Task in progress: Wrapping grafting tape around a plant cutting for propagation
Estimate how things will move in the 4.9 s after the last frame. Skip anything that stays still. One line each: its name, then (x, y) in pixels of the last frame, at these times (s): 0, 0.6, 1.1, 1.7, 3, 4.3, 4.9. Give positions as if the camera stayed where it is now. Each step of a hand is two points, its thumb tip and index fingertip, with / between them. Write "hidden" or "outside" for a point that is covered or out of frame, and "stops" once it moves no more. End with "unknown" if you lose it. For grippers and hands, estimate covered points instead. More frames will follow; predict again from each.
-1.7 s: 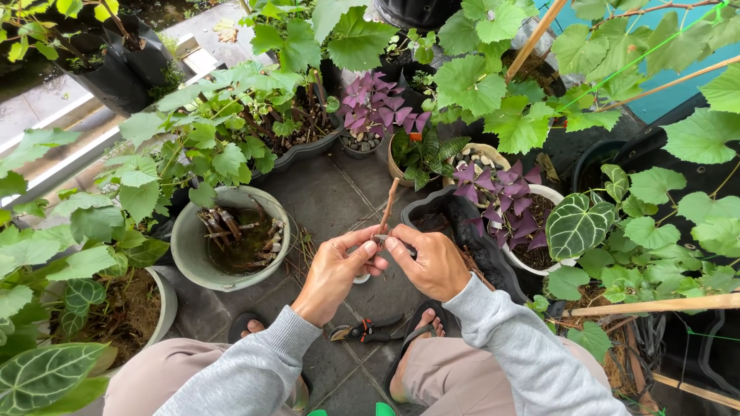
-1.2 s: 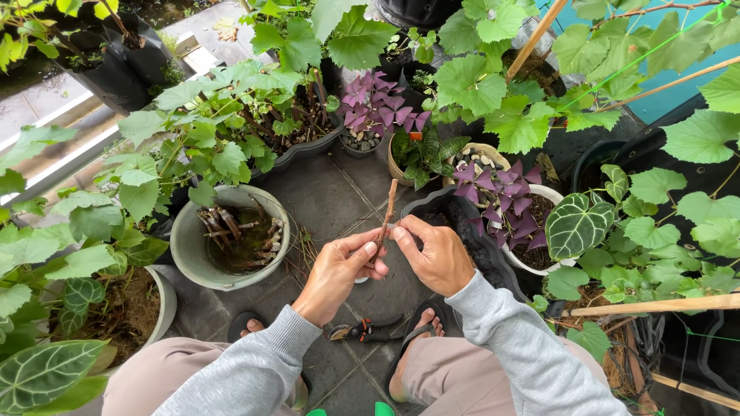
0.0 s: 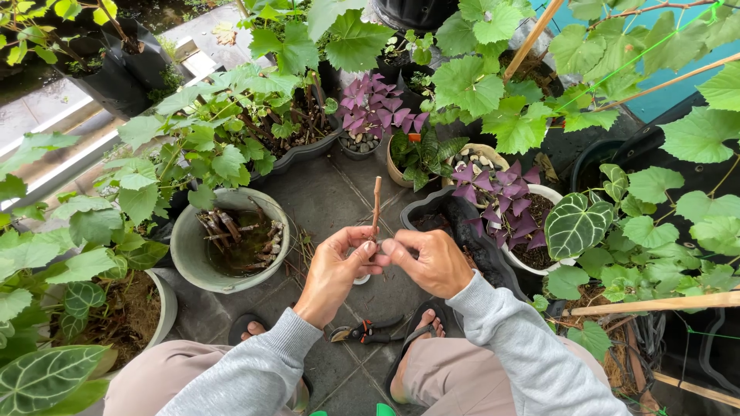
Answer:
small dark-handled knife: (385, 244) (385, 242) (384, 249) (377, 249) (377, 246) (374, 258) (374, 248)
left hand: (373, 242)/(378, 229) (375, 245)/(378, 233) (368, 234)/(375, 237) (368, 232)/(374, 229) (362, 226)/(374, 218) (360, 226)/(367, 217) (366, 230)/(368, 224)
right hand: (387, 242)/(402, 263) (386, 242)/(383, 248) (382, 249)/(379, 254) (381, 248)/(376, 251) (383, 245)/(377, 251) (373, 256)/(377, 265) (379, 245)/(376, 253)

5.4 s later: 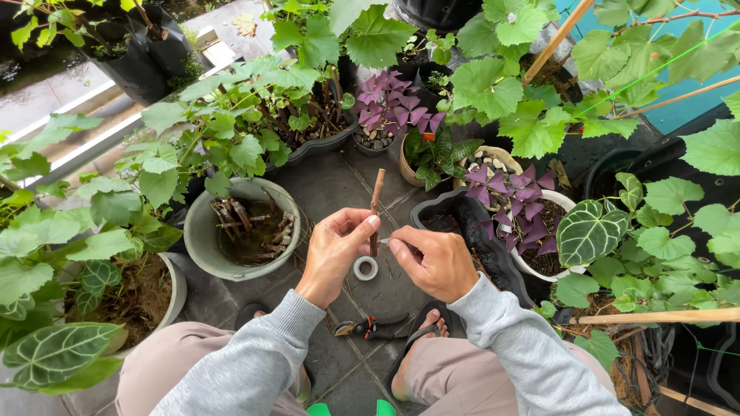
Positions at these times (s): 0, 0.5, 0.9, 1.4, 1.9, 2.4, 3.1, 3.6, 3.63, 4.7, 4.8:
small dark-handled knife: (390, 242) (384, 248) (386, 243) (380, 256) (376, 270) (381, 247) (375, 267) (383, 242) stops
right hand: (395, 241)/(391, 246) (389, 249)/(388, 254) (392, 243)/(387, 247) (385, 254)/(384, 263) (378, 266)/(383, 278) (388, 246)/(388, 256) (379, 263)/(384, 274) (388, 243)/(391, 250) (385, 250)/(389, 257) (391, 241)/(392, 249) (388, 243)/(391, 251)

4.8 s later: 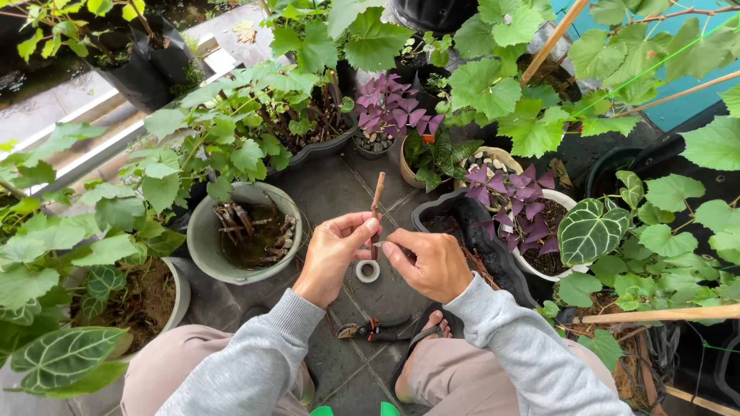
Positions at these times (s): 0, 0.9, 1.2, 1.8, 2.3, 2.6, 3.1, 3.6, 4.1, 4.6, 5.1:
brown woody plant cutting: (375, 213) (377, 217) (363, 203) (380, 218) (374, 211) (366, 208) (372, 210) (376, 212) (361, 202) (375, 214) (360, 203)
small dark-handled knife: (382, 244) (384, 252) (376, 290) (387, 251) (385, 251) (378, 283) (378, 263) (381, 246) (374, 280) (382, 251) (374, 291)
left hand: (378, 220)/(378, 216) (376, 225)/(378, 221) (364, 212)/(368, 205) (377, 226)/(384, 220) (371, 220)/(378, 212) (366, 214)/(370, 206) (374, 218)/(377, 209) (375, 220)/(377, 212) (361, 210)/(365, 202) (372, 221)/(381, 214) (359, 211)/(369, 202)
right hand: (388, 244)/(391, 253) (387, 253)/(391, 260) (375, 290)/(382, 292) (391, 252)/(393, 260) (386, 251)/(386, 257) (378, 278)/(383, 286) (382, 262)/(385, 267) (387, 247)/(389, 255) (370, 279)/(378, 282) (385, 255)/(386, 260) (370, 290)/(378, 292)

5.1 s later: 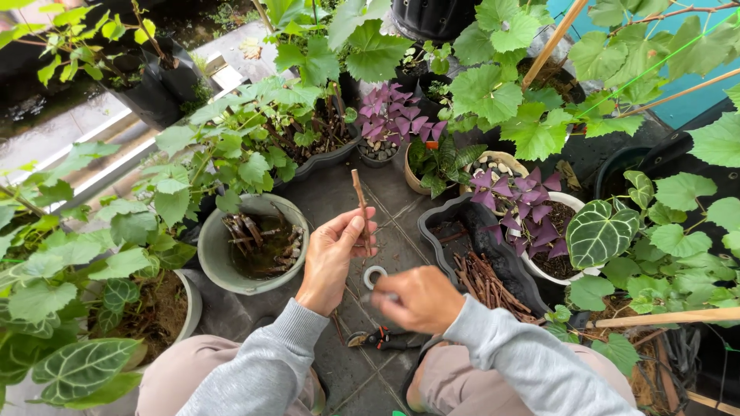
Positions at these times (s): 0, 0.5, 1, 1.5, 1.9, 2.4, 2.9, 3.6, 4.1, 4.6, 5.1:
brown woody plant cutting: (363, 210) (376, 222) (378, 224) (366, 217) (374, 220) (368, 213) (380, 222) (371, 217) (401, 229) (397, 224) (398, 223)
small dark-handled knife: (378, 297) (385, 265) (395, 247) (385, 284) (392, 252) (383, 288) (389, 255) (386, 286) (410, 232) (399, 246) (403, 244)
left hand: (362, 219)/(372, 209) (373, 228)/(385, 221) (374, 230)/(389, 223) (363, 222)/(378, 216) (374, 229)/(385, 223) (367, 220)/(378, 215) (379, 229)/(384, 224) (372, 224)/(375, 218) (394, 249)/(402, 235) (392, 253)/(396, 229) (395, 252)/(397, 229)
right hand: (375, 296)/(383, 298) (388, 265)/(390, 273) (400, 251)/(400, 256) (385, 281)/(390, 289) (395, 252)/(395, 262) (381, 289)/(390, 293) (394, 257)/(398, 265) (385, 285)/(394, 288) (413, 234)/(410, 240) (403, 248)/(405, 256) (408, 247)/(409, 254)

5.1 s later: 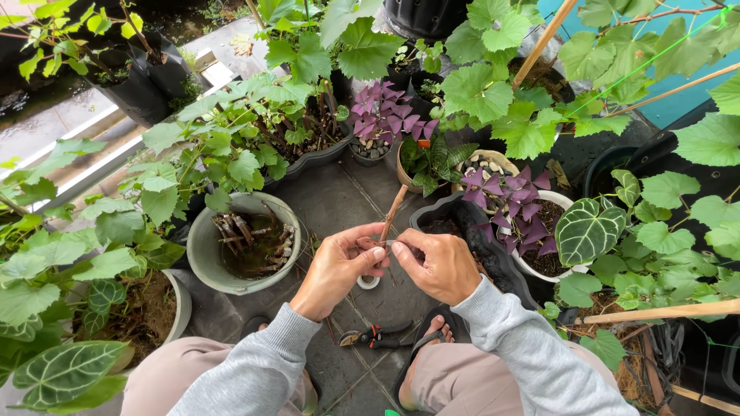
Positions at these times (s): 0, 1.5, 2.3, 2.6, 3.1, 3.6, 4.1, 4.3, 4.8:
small dark-handled knife: (393, 243) (393, 240) (405, 227) (395, 240) (390, 244) (399, 237) (404, 227) (398, 236) (398, 237)
right hand: (398, 245)/(399, 252) (398, 242)/(398, 253) (407, 228)/(402, 234) (396, 241)/(398, 250) (394, 245)/(397, 254) (403, 238)/(402, 246) (407, 230)/(404, 236) (402, 237)/(401, 247) (401, 240)/(401, 249)

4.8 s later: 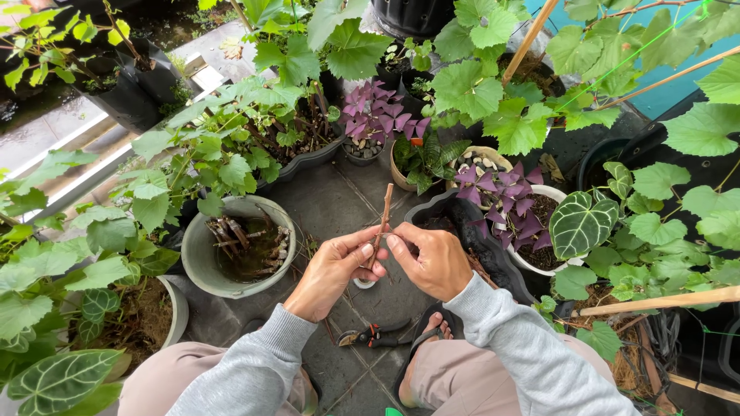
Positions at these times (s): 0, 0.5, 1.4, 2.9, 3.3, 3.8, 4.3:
small dark-handled knife: (390, 236) (384, 245) (398, 226) (410, 220) (409, 222) (408, 222) (416, 220)
left hand: (373, 246)/(384, 226) (372, 246)/(379, 231) (384, 255)/(374, 248) (384, 254)/(390, 250) (388, 254)/(389, 254) (365, 241)/(374, 250) (377, 254)/(376, 243)
right hand: (393, 238)/(394, 247) (390, 245)/(395, 258) (387, 246)/(388, 246) (390, 230)/(389, 227) (387, 234)/(387, 230) (388, 235)/(389, 224) (393, 229)/(392, 221)

